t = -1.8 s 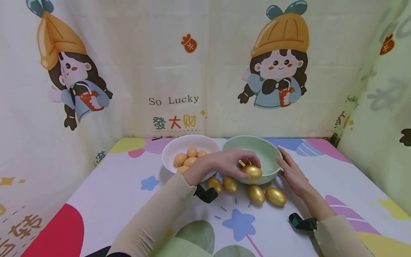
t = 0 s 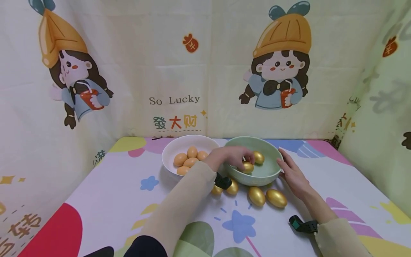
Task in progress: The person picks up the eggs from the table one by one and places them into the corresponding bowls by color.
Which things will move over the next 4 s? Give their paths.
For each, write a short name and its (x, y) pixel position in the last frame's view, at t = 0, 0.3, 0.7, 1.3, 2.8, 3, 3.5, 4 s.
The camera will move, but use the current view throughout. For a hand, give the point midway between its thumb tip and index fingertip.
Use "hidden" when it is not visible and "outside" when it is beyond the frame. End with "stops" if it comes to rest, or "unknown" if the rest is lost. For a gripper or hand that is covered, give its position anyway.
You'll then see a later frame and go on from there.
left hand: (249, 168) (247, 168) (248, 166) (253, 162) (279, 186) (282, 191) (288, 202) (286, 207)

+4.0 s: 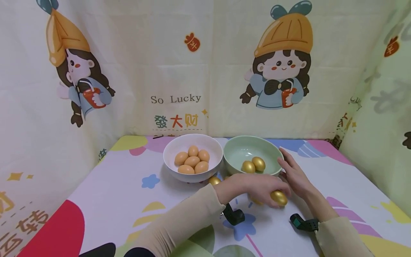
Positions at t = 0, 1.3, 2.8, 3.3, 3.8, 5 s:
golden egg: (279, 198) (278, 207) (257, 166) (248, 165) (245, 164) (244, 165)
left hand: (286, 206) (286, 214) (263, 169) (254, 167) (250, 165) (246, 167)

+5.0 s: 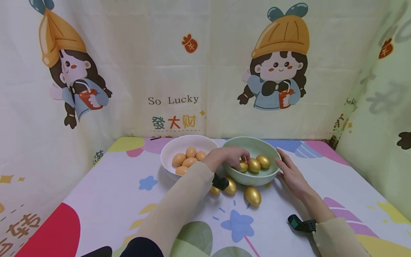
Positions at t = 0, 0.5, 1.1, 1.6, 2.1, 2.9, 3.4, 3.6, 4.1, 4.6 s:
golden egg: (252, 196) (252, 196) (252, 196) (252, 196) (252, 196) (252, 196) (252, 196) (252, 196) (252, 198) (257, 203)
left hand: (244, 168) (246, 163) (248, 159) (251, 165) (253, 174) (259, 192) (260, 202) (259, 203) (259, 206) (261, 207)

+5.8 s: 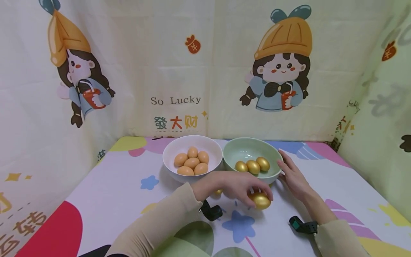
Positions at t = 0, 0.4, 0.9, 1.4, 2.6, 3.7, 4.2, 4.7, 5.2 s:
golden egg: (260, 201) (256, 186) (252, 168) (245, 162) (243, 165) (243, 158) stops
left hand: (264, 205) (260, 190) (255, 171) (248, 164) (246, 167) (245, 161) (244, 162) (235, 177) (228, 188)

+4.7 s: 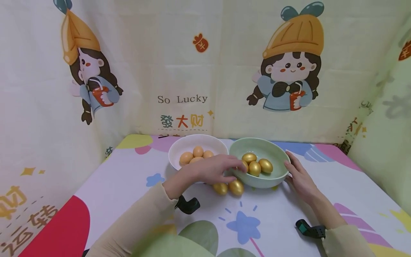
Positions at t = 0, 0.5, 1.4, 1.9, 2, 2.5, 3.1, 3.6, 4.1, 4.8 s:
golden egg: (220, 188) (220, 188) (222, 191) (224, 192) (225, 193) (228, 196) (240, 185) (250, 165) (253, 162) (253, 167)
left hand: (241, 178) (234, 188) (226, 194) (227, 193) (227, 194) (233, 201) (243, 190) (253, 167) (257, 163) (256, 167)

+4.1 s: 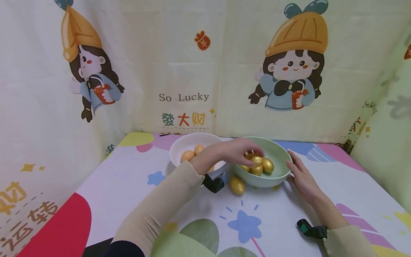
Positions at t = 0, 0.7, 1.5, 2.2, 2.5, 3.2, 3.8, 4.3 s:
golden egg: (255, 161) (255, 166) (250, 167) stops
left hand: (259, 163) (258, 166) (253, 168) (253, 167) (253, 167) (254, 165) (247, 183) (244, 191)

